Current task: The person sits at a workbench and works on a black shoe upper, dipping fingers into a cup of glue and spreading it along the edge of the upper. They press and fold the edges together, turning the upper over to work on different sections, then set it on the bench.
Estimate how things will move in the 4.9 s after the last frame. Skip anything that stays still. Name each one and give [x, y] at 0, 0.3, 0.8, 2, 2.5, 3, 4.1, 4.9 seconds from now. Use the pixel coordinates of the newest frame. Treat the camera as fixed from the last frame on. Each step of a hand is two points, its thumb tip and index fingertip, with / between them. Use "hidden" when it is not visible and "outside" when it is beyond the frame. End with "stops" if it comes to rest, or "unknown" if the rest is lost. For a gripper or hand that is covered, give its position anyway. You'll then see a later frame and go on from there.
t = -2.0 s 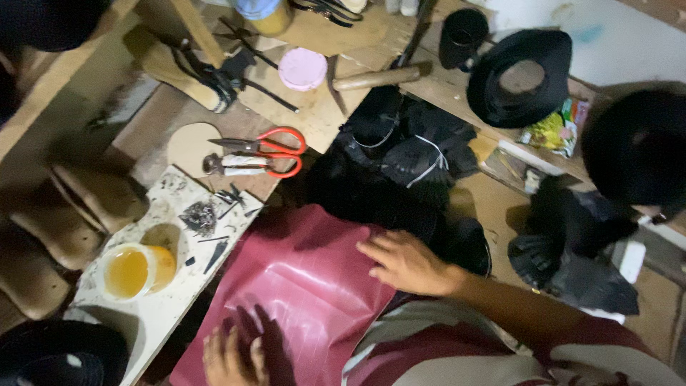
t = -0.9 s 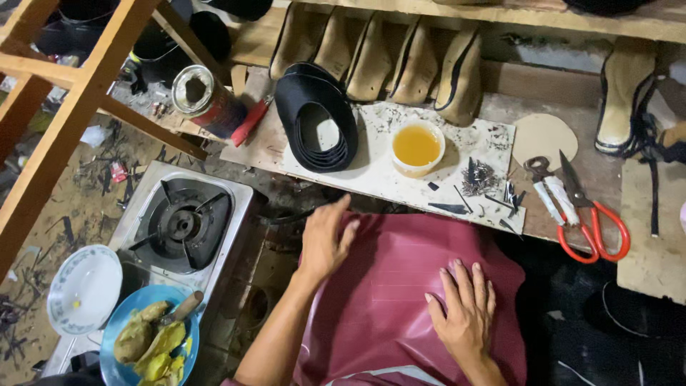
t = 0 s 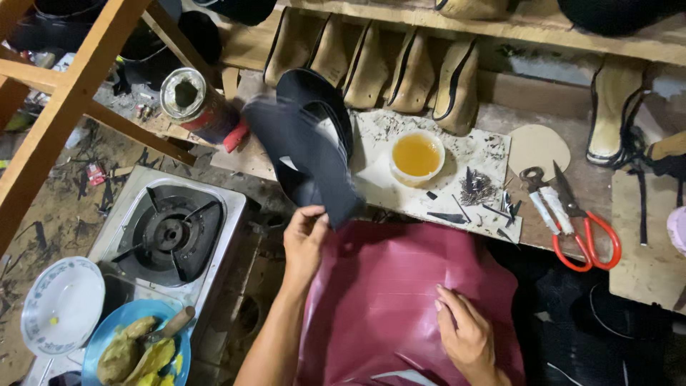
black shoe upper: [302, 159] [310, 290] [347, 295] [338, 315] [338, 315] [328, 313] [324, 254] [338, 248]
left hand: [325, 216]/[325, 214] [351, 255]/[352, 249] [375, 270]/[377, 266] [399, 299]/[400, 284] [378, 283]/[377, 276] [366, 289]/[369, 277] [353, 253]/[359, 229] [370, 257]/[379, 232]
right hand: [440, 305]/[441, 285] [428, 285]/[432, 258] [406, 271]/[407, 246] [397, 294]/[394, 258] [412, 276]/[414, 245] [396, 283]/[395, 253] [414, 189]/[421, 160] [427, 257]/[392, 241]

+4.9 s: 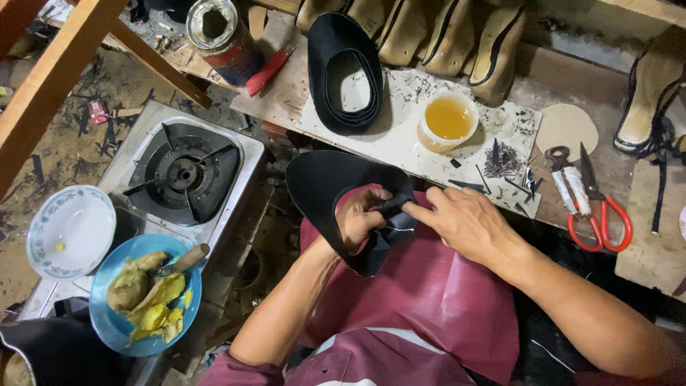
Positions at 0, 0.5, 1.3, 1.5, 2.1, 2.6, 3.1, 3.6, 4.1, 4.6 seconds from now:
black shoe upper: [349, 209] [350, 219] [342, 233] [330, 228] [365, 246] [354, 245] [364, 239] [363, 231] [376, 262] [347, 264]
left hand: [382, 221]/[392, 198] [380, 226]/[391, 203] [358, 222]/[360, 197] [361, 219]/[363, 195] [385, 224]/[390, 197] [382, 219]/[388, 193] [384, 208]/[383, 182] [382, 216]/[371, 191] [379, 231]/[369, 207] [365, 231]/[369, 227]
right hand: [441, 224]/[409, 205] [438, 237]/[409, 225] [434, 156]/[447, 123] [442, 156]/[457, 154] [421, 244]/[392, 224] [423, 251]/[397, 240] [422, 256]/[394, 236] [402, 234]/[411, 199] [392, 252]/[398, 204] [429, 153]/[447, 119]

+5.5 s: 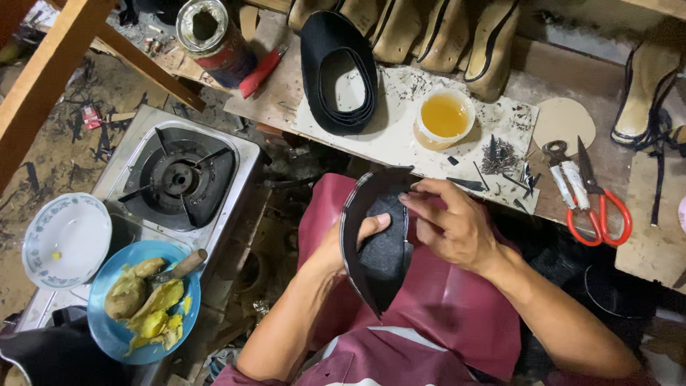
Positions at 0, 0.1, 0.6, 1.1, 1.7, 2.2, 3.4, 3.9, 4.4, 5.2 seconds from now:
black shoe upper: [377, 240] [378, 245] [343, 200] [306, 208] [328, 247] [346, 264] [362, 255] [368, 242] [361, 246] [351, 229]
left hand: [383, 218]/[394, 209] [384, 218]/[393, 219] [376, 218]/[379, 207] [355, 220]/[363, 216] [380, 207]/[388, 212] [376, 204]/[388, 213] [368, 194]/[375, 193] [373, 192]/[383, 188] [378, 211]/[391, 215] [353, 198]/[370, 204]
right hand: [420, 225]/[407, 201] [418, 229]/[402, 212] [436, 184]/[426, 174] [441, 156]/[451, 130] [420, 234]/[397, 222] [424, 237]/[401, 227] [412, 229]/[397, 210] [405, 243]/[402, 206] [414, 234]/[395, 216] [411, 248]/[404, 212]

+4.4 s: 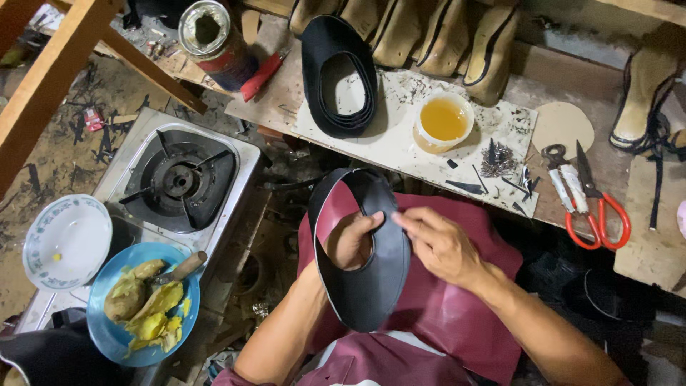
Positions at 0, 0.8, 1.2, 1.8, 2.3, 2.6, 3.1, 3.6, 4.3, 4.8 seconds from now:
black shoe upper: [360, 249] [351, 232] [337, 232] [348, 230] [342, 231] [344, 231] [336, 224] [331, 237] [331, 232] [322, 240]
left hand: [377, 214]/[391, 218] [353, 200]/[370, 207] [358, 226]/[366, 232] [374, 224]/[384, 226] [368, 225]/[380, 225] [375, 221]/[383, 225] [368, 214]/[383, 223] [370, 231]/[383, 236] [366, 225]/[383, 221] [360, 214]/[376, 219]
right hand: [414, 237]/[395, 219] [410, 251]/[403, 215] [421, 160]/[435, 119] [432, 157]/[447, 122] [422, 246]/[408, 228] [421, 250]/[402, 246] [407, 256]/[401, 228] [434, 157]/[446, 142] [425, 243]/[405, 236] [414, 253]/[398, 252]

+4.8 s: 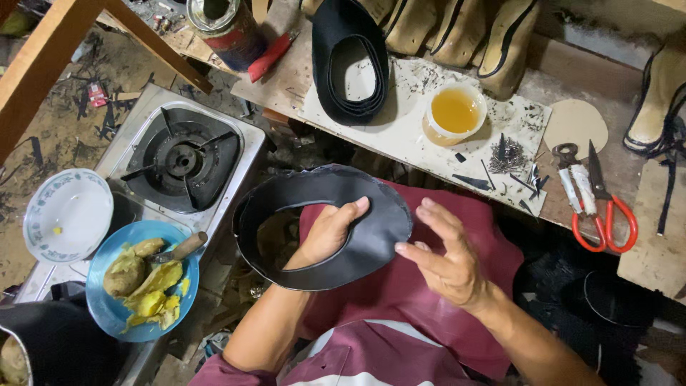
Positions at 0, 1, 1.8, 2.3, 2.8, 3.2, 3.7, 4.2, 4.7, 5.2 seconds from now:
black shoe upper: [324, 227] [341, 233] [363, 254] [363, 249] [365, 233] [352, 234] [365, 233] [361, 218] [369, 221] [343, 208]
left hand: [364, 203]/[379, 209] [347, 196]/[357, 182] [379, 215]/[389, 199] [378, 210]/[389, 203] [383, 218]/[393, 226] [373, 215]/[373, 236] [384, 220]/[387, 243] [386, 205]/[392, 219] [391, 209]/[400, 214] [365, 187]/[378, 195]
right hand: [416, 245]/[400, 244] [441, 156]/[446, 132] [419, 222]/[401, 206] [425, 223]/[412, 212] [416, 217]/[416, 187] [451, 142]/[461, 134] [420, 220]/[401, 201] [421, 236]/[400, 222] [419, 251]/[403, 248] [402, 269]/[419, 215]

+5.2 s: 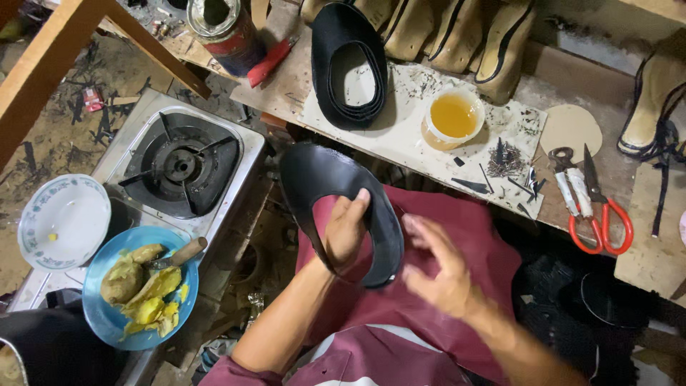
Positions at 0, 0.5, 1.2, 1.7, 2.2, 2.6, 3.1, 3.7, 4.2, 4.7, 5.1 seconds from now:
black shoe upper: [343, 212] [363, 208] [679, 116] hidden hidden hidden hidden hidden hidden hidden hidden
black shoe upper: [348, 66] [348, 66] [348, 66] [348, 66] [348, 66] [348, 66] [325, 205] [380, 266] [345, 257] [345, 256] [345, 250]
left hand: [365, 191]/[377, 199] [380, 199]/[379, 204] [354, 220]/[359, 209] [357, 220]/[362, 208] [372, 178]/[364, 150] [368, 153]/[361, 123] [359, 199]/[356, 193] [400, 236]/[399, 230] [405, 250]/[395, 251] [386, 246]/[387, 232] [373, 239]/[378, 216]
right hand: [402, 272]/[419, 219] [413, 257]/[450, 210] [672, 217]/outside unknown

